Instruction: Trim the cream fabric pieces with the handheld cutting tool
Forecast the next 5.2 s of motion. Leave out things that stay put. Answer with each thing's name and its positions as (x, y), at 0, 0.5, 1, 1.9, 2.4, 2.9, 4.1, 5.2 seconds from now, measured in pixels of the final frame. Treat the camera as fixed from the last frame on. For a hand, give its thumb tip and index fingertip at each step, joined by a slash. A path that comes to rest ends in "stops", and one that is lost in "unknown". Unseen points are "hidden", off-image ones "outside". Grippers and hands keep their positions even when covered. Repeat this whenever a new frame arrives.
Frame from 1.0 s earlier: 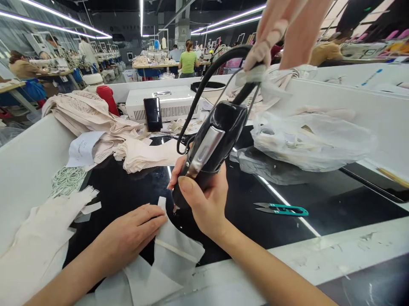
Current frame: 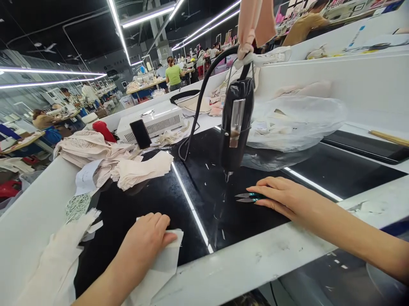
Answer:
teal thread snips: (257, 198) (266, 220) (201, 250) (190, 256) (190, 257) (187, 258) (232, 205) hidden
cream fabric piece: (160, 265) (158, 269) (159, 278) (158, 282) (157, 286) (161, 286) hidden (141, 224)
left hand: (175, 228)/(166, 232) (182, 243)/(180, 247) (187, 254)/(189, 258) (188, 262)/(193, 266) (188, 263)/(195, 267) (188, 261)/(190, 276) (206, 273)/(210, 277) (134, 202)/(133, 217)
right hand: (256, 201)/(244, 195) (256, 217)/(266, 229) (206, 246)/(199, 263) (193, 251)/(198, 274) (193, 252)/(194, 271) (193, 253)/(197, 274) (237, 210)/(229, 199) unknown

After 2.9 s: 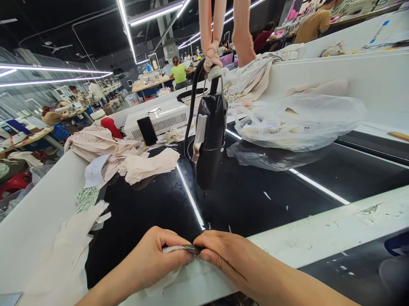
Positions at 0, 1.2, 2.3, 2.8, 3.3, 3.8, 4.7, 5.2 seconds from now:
teal thread snips: (194, 250) (239, 202) hidden hidden hidden hidden hidden hidden
cream fabric piece: (167, 275) hidden (136, 217) (142, 147) (147, 165) (147, 165) (154, 166) (152, 166)
left hand: (194, 254)/(196, 268) (213, 265)/(216, 269) (142, 195)/(140, 209) (125, 151)/(133, 153) (136, 173)/(142, 171) (140, 157)/(146, 156) (148, 167)/(150, 159) (150, 170)/(150, 161)
right hand: (199, 246)/(203, 266) (243, 208)/(235, 197) unknown

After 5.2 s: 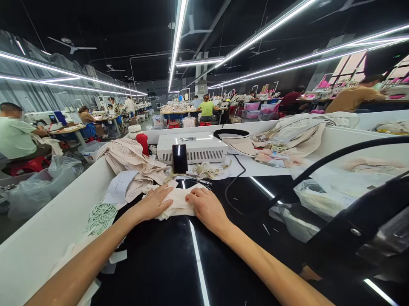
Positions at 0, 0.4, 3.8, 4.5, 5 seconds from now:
cream fabric piece: hidden hidden outside (166, 298) outside
left hand: (173, 203)/(173, 190) (172, 200)/(173, 187) (190, 298)/(188, 263) outside (198, 301)/(209, 301)
right hand: (195, 200)/(184, 201) (202, 204)/(189, 199) outside/(180, 297) (207, 298)/(201, 302) unknown

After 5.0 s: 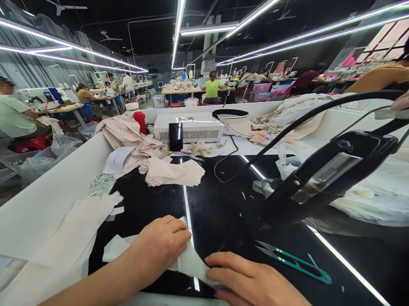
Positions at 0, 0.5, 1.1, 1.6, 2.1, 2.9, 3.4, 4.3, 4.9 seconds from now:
black handheld cutting tool: (326, 177) (333, 177) (259, 179) (245, 176) (245, 174) (247, 175) (238, 173) (232, 172) (236, 175)
cream fabric piece: (166, 253) (177, 253) (174, 252) stops
left hand: (182, 241)/(190, 241) (194, 256)/(205, 250) (202, 261)/(206, 250) (203, 261)/(207, 250) (202, 260)/(207, 250) (201, 259)/(206, 249) (202, 259)/(206, 249) (200, 259)/(206, 250) (202, 259)/(205, 245)

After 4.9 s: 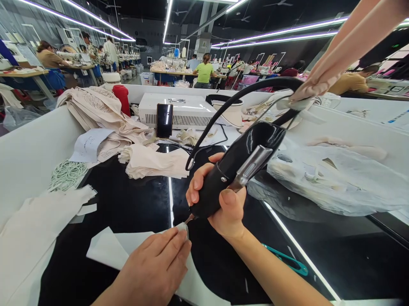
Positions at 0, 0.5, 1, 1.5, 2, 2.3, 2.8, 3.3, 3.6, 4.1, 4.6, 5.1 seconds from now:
black handheld cutting tool: (236, 170) (237, 170) (247, 166) (238, 171) (236, 173) (237, 174) (231, 176) (235, 174) (301, 183) (319, 214) (295, 207) (288, 204)
cream fabric piece: (155, 252) (154, 251) (154, 252) (154, 252) (155, 252) (155, 252) (155, 252) (155, 253) (135, 240) stops
left hand: (187, 259)/(190, 241) (187, 258)/(189, 239) (185, 259)/(189, 240) (186, 259)/(189, 240) (185, 258)/(188, 240) (184, 258)/(188, 240) (184, 260)/(188, 239) (182, 257)/(186, 239) (163, 233)/(170, 220) (192, 276)/(196, 259) (187, 271)/(190, 252) (189, 271)/(190, 249)
right hand: (227, 192)/(213, 162) (225, 192)/(213, 162) (233, 183)/(219, 159) (218, 189)/(212, 163) (213, 191)/(210, 164) (215, 194)/(211, 165) (211, 196)/(208, 165) (212, 195)/(210, 168) (264, 203)/(249, 168) (285, 253)/(261, 195) (268, 243)/(248, 194) (260, 237)/(243, 192)

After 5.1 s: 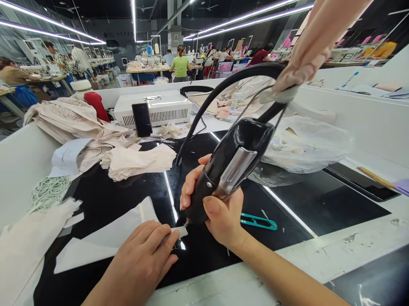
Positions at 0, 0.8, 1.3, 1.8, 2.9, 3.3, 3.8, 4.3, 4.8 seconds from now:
black handheld cutting tool: (229, 170) (224, 170) (222, 170) (232, 175) (243, 174) stops
left hand: (176, 251)/(179, 233) (177, 252)/(179, 232) (175, 250)/(179, 233) (175, 250)/(180, 234) (164, 237)/(173, 233) (156, 231)/(172, 229) (161, 234)/(168, 236) (155, 233)/(160, 241) (155, 237)/(158, 242)
right hand: (203, 200)/(203, 169) (200, 200)/(200, 168) (195, 191)/(198, 170) (205, 203)/(206, 178) (214, 201)/(215, 172) stops

